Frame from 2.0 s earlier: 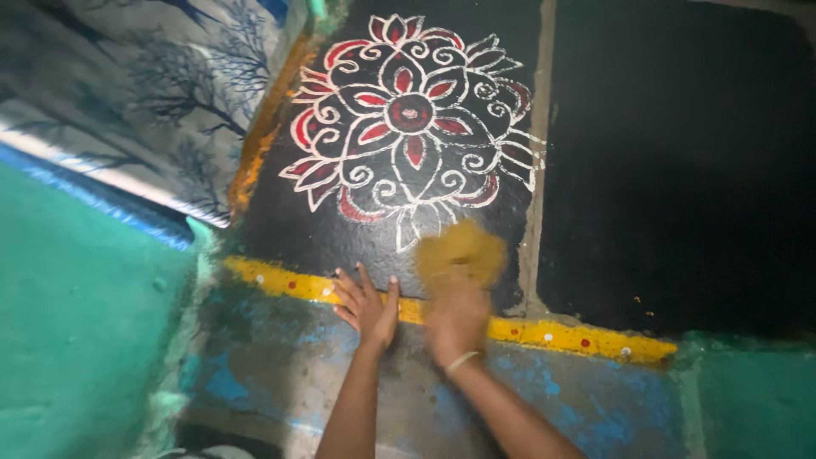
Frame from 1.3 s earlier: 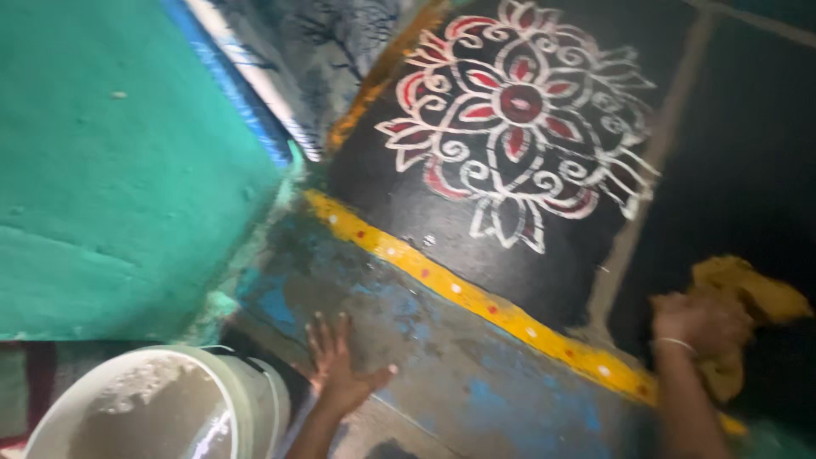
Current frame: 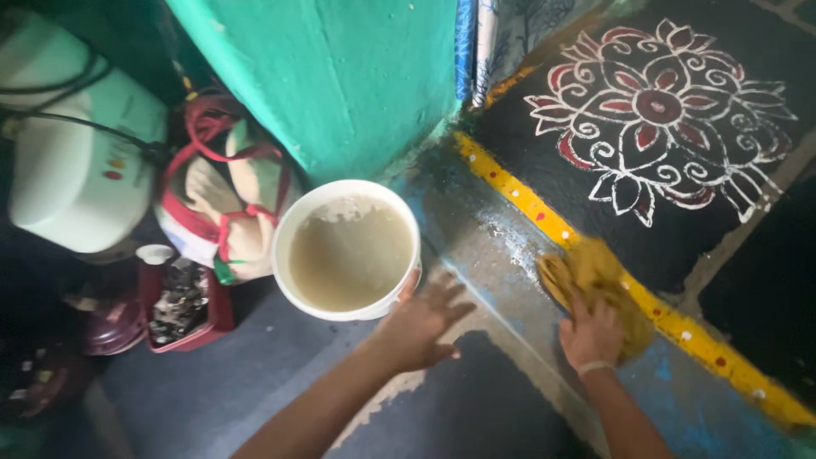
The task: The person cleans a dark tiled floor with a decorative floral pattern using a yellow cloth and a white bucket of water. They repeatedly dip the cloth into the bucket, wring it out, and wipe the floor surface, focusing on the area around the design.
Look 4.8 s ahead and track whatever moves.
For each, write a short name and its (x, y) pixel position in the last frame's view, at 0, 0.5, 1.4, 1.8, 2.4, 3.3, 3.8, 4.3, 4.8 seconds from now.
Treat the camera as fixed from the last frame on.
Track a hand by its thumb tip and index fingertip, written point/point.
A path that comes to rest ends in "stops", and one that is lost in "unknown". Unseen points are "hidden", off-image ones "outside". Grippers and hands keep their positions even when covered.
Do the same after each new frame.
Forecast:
yellow cloth: (593, 287) (513, 329) (243, 337) (173, 340) (392, 269) (498, 252) (408, 214) (555, 379) (556, 386)
white bucket: (348, 250) (328, 260) (241, 321) (256, 320) (238, 330) (318, 296) stops
left hand: (452, 356)/(468, 306) (326, 324)/(312, 306) (241, 401)/(222, 384) (247, 401)/(230, 380) (266, 383)/(253, 360) (406, 286)/(386, 276) (398, 282)/(381, 267) (388, 279)/(374, 262) (398, 277)/(381, 261)
right hand: (562, 320)/(574, 287) (535, 312)/(535, 290) (234, 318)/(234, 314) (158, 307)/(155, 296) (427, 264)/(397, 227) (486, 265)/(487, 231) (390, 251)/(378, 228) (534, 422)/(527, 391) (519, 402)/(522, 365)

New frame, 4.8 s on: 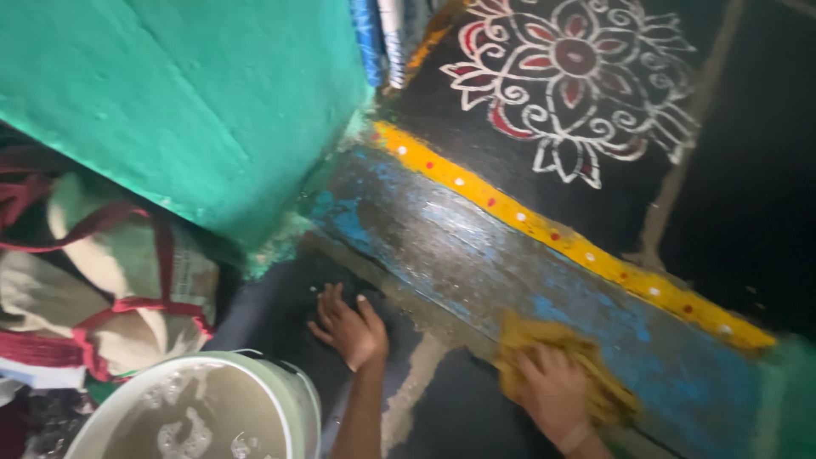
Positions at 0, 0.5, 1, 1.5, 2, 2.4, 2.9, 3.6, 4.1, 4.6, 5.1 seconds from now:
yellow cloth: (558, 363) (373, 230) (737, 368) (643, 409) (543, 357) (685, 436) (695, 419) (533, 271) (468, 282) (665, 388) (559, 381)
white bucket: (194, 414) (194, 414) (194, 414) (194, 414) (194, 414) (194, 414) (194, 414) (194, 414) (194, 414) (194, 414) (197, 441)
left hand: (362, 297)/(337, 284) (359, 288)/(323, 279) (376, 285)/(344, 265) (439, 371)/(391, 300) (437, 376)/(394, 303) (434, 372)/(391, 302) (429, 376)/(388, 304) (436, 390)/(389, 314) (434, 401)/(388, 320) (425, 399)/(408, 343) outside/(240, 457)
right hand: (526, 391)/(519, 352) (362, 264)/(351, 232) (711, 387)/(743, 368) (603, 409)/(617, 387) (537, 384)/(541, 354) (692, 456)/(715, 446) (686, 419)/(716, 396) (497, 234)/(532, 217) (441, 314)/(433, 280) (659, 406)/(677, 379) (502, 348)/(535, 321)

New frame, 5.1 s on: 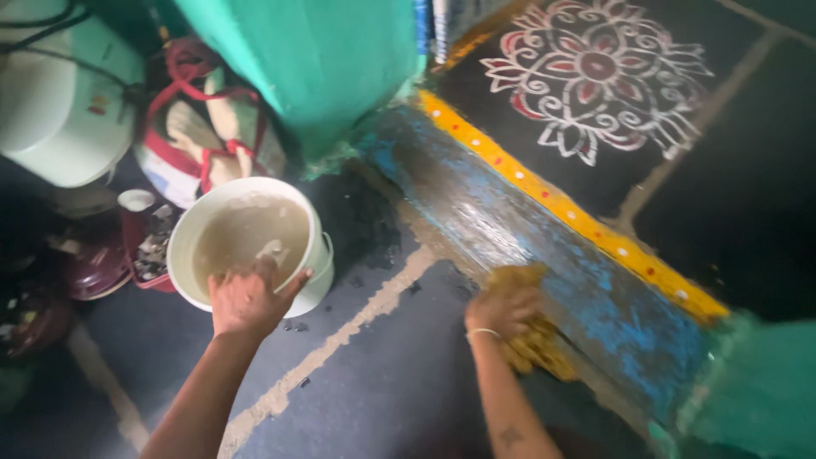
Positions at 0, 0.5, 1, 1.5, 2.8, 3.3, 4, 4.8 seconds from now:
yellow cloth: (527, 325) (395, 217) (348, 189) (392, 218) (242, 323) (227, 314) (258, 338) (209, 331)
white bucket: (250, 249) (219, 239) (222, 239) (220, 242) (234, 316) stops
left hand: (308, 277)/(275, 264) (290, 276)/(254, 271) (284, 277)/(250, 284) (287, 281)/(256, 278) (180, 325)/(176, 248) (159, 294)/(164, 276) (230, 375)/(229, 344) (176, 312)/(193, 306)
right hand: (485, 289)/(517, 272) (349, 202)/(370, 184) (318, 183)/(326, 164) (376, 235)/(388, 212) (245, 269)/(230, 255) (258, 285)/(268, 276) (276, 336)/(284, 322) (238, 259)/(228, 252)

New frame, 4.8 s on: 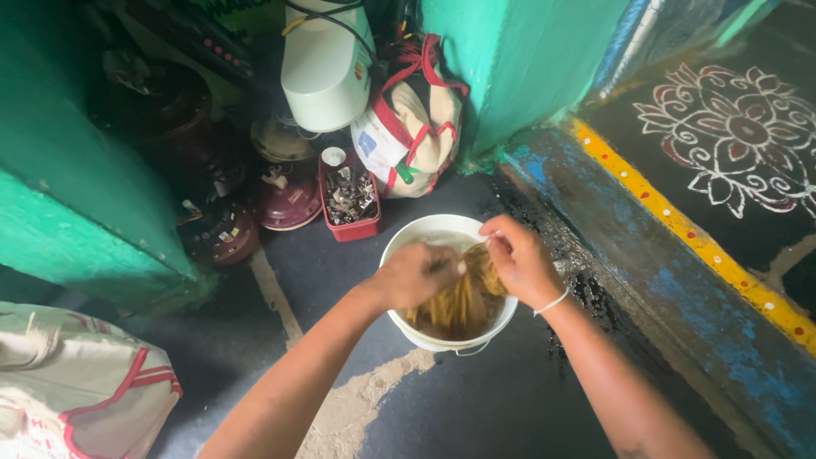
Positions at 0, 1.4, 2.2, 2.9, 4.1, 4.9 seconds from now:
yellow cloth: (462, 296) (479, 231) (452, 314) (479, 200) (441, 288) (433, 240)
left hand: (459, 273)/(452, 272) (526, 188)/(520, 172) (430, 323)/(439, 314) (504, 116)/(508, 104) (438, 326)/(440, 305) (388, 274)/(393, 271)
right hand: (491, 243)/(483, 235) (483, 252)/(477, 239) (468, 275)/(459, 258) (459, 284)/(455, 261) (462, 288)/(448, 268) (446, 231)/(421, 192)

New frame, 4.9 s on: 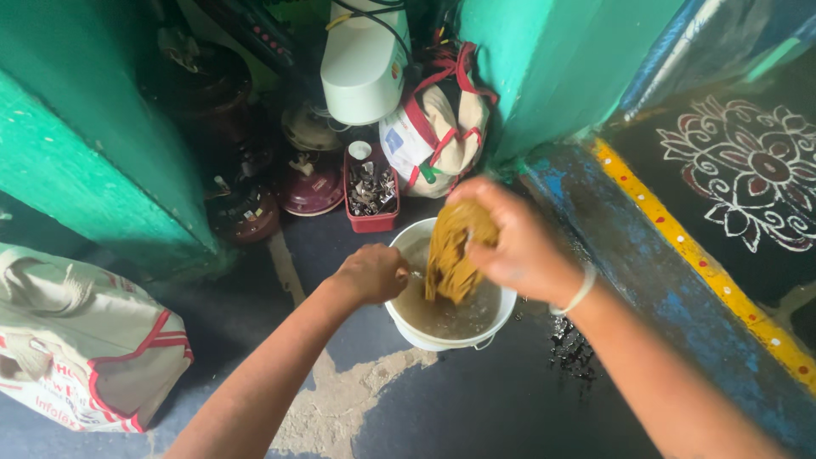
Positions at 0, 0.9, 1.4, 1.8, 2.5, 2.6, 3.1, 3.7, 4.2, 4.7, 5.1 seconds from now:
yellow cloth: (456, 249) (457, 288) (516, 201) (493, 233) (452, 297) (449, 301) (455, 306) (478, 281) (477, 298) (473, 291) (476, 304)
left hand: (404, 278)/(408, 275) (466, 302)/(467, 218) (484, 283)/(493, 258) (485, 235)/(485, 197) (480, 273)/(470, 246) (481, 267)/(467, 249) (478, 237)/(490, 251) (489, 301)/(499, 287) (474, 319)/(463, 313) (485, 320)/(492, 308) (477, 351)/(484, 345)
right hand: (470, 241)/(451, 201) (454, 290)/(452, 265) (569, 164)/(618, 115) (548, 248)/(559, 231) (450, 313)/(458, 278) (455, 320)/(458, 286) (457, 332)/(452, 291) (482, 240)/(490, 231) (470, 260)/(485, 262) (528, 247)/(506, 232) (503, 256)/(477, 217)

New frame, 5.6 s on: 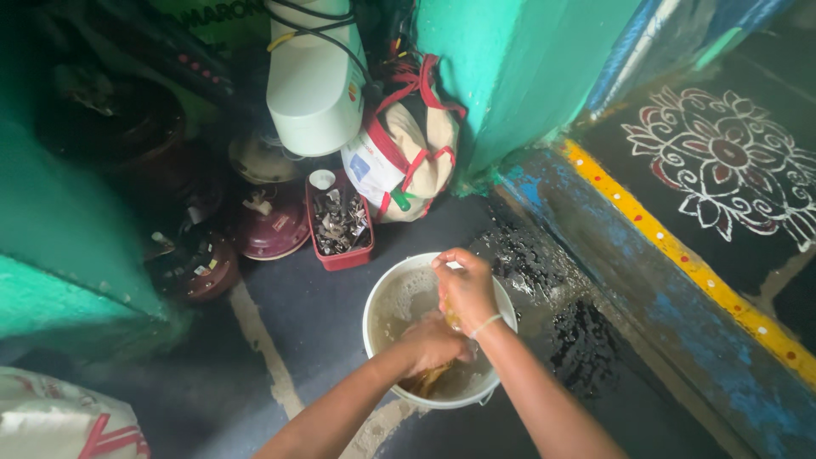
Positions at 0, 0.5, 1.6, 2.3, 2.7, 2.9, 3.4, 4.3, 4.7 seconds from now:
yellow cloth: (446, 342) (442, 319) (455, 341) (450, 298) (476, 255) (463, 265) (434, 326) (449, 361) (444, 334)
left hand: (472, 356)/(456, 337) (470, 324)/(474, 325) (439, 346)/(458, 298) (454, 319)/(449, 277) (400, 265)/(441, 277) (395, 270)/(449, 296) (450, 306)/(446, 310) (477, 314)/(473, 319) (485, 315)/(476, 316)
right hand: (432, 263)/(434, 262) (490, 290)/(484, 262) (468, 380)/(458, 364) (475, 309)/(481, 337) (508, 268)/(508, 300) (477, 298)/(477, 310) (487, 281)/(447, 289) (409, 268)/(417, 273) (429, 248)/(430, 242)

